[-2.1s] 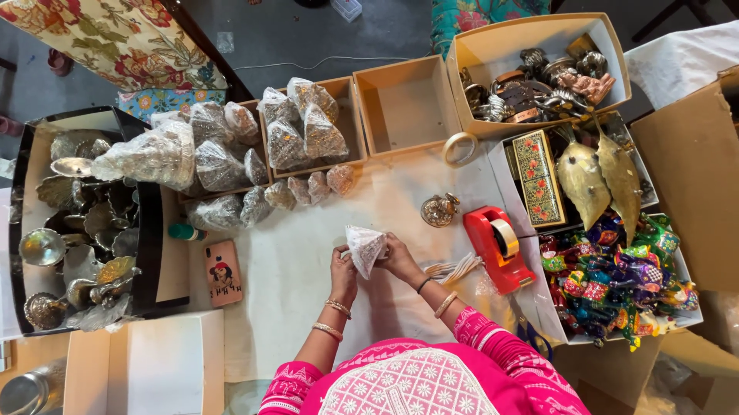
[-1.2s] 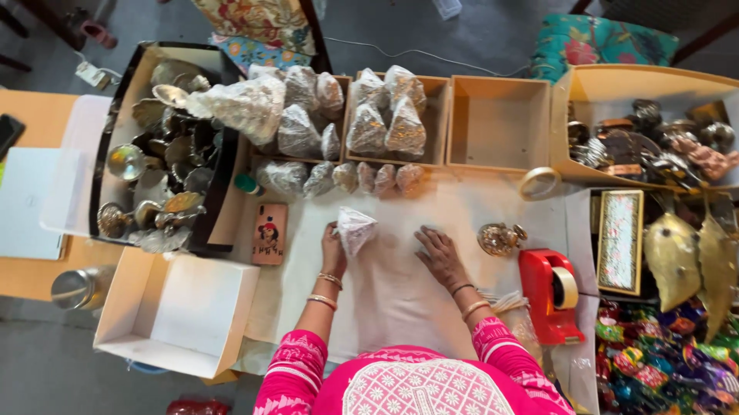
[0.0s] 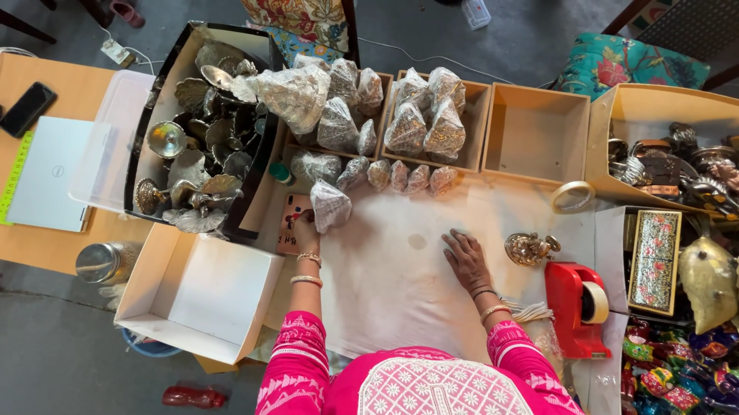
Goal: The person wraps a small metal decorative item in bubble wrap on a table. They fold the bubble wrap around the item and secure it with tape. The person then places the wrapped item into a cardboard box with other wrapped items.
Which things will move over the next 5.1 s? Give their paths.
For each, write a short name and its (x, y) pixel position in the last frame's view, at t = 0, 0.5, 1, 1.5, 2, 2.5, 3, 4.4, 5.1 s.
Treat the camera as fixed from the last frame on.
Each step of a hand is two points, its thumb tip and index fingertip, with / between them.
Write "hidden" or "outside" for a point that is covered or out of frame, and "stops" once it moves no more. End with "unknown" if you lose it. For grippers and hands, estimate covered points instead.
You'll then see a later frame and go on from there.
bubble-wrapped cone-shaped item: (329, 205) (327, 210) (327, 210) (327, 210) (328, 209) (283, 197) (282, 195) stops
phone in pink cartoon case: (294, 224) (293, 220) (292, 234) (295, 246) stops
left hand: (319, 215)/(317, 210) (309, 219)/(298, 208) (306, 227)/(288, 207) (303, 234)/(284, 215) (330, 220)/(324, 211) (289, 207)/(283, 203) (287, 214)/(263, 212) (402, 292)/(397, 262) (469, 331)/(482, 326)
right hand: (446, 251)/(444, 235) (446, 251)/(444, 235) (446, 249)/(444, 234) (447, 250)/(445, 234) (449, 250)/(446, 234) (449, 249)/(447, 234) (450, 249)/(447, 234) (481, 337)/(489, 316) (566, 349)/(571, 342)

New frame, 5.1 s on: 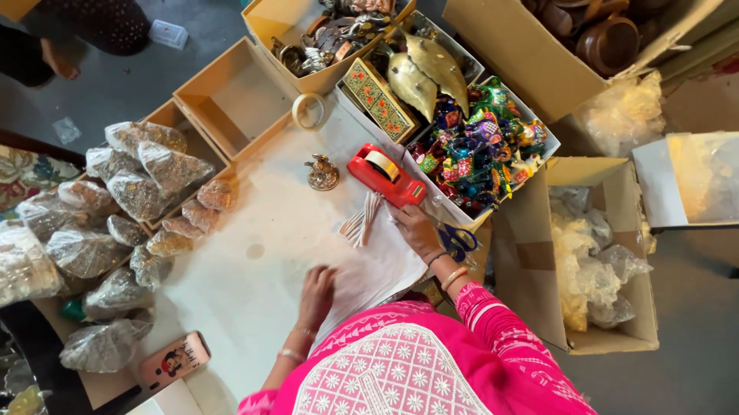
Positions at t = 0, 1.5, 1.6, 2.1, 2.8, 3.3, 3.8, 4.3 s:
small clear plastic bag: hidden hidden hidden (360, 240) (376, 230) (301, 227) (293, 228) (299, 225)
left hand: (333, 281)/(335, 269) (321, 254)/(320, 245) (319, 250)/(318, 242) (336, 246)/(345, 241) (355, 240)/(363, 236) (280, 239)/(286, 227) (289, 239)/(287, 231) (292, 240)/(290, 228)
right hand: (394, 222)/(393, 215) (347, 252)/(341, 222) (343, 247)/(341, 234) (391, 205)/(399, 183) (398, 204)/(406, 178) (409, 195)/(409, 181) (392, 131)/(405, 105) (381, 121)/(401, 95)

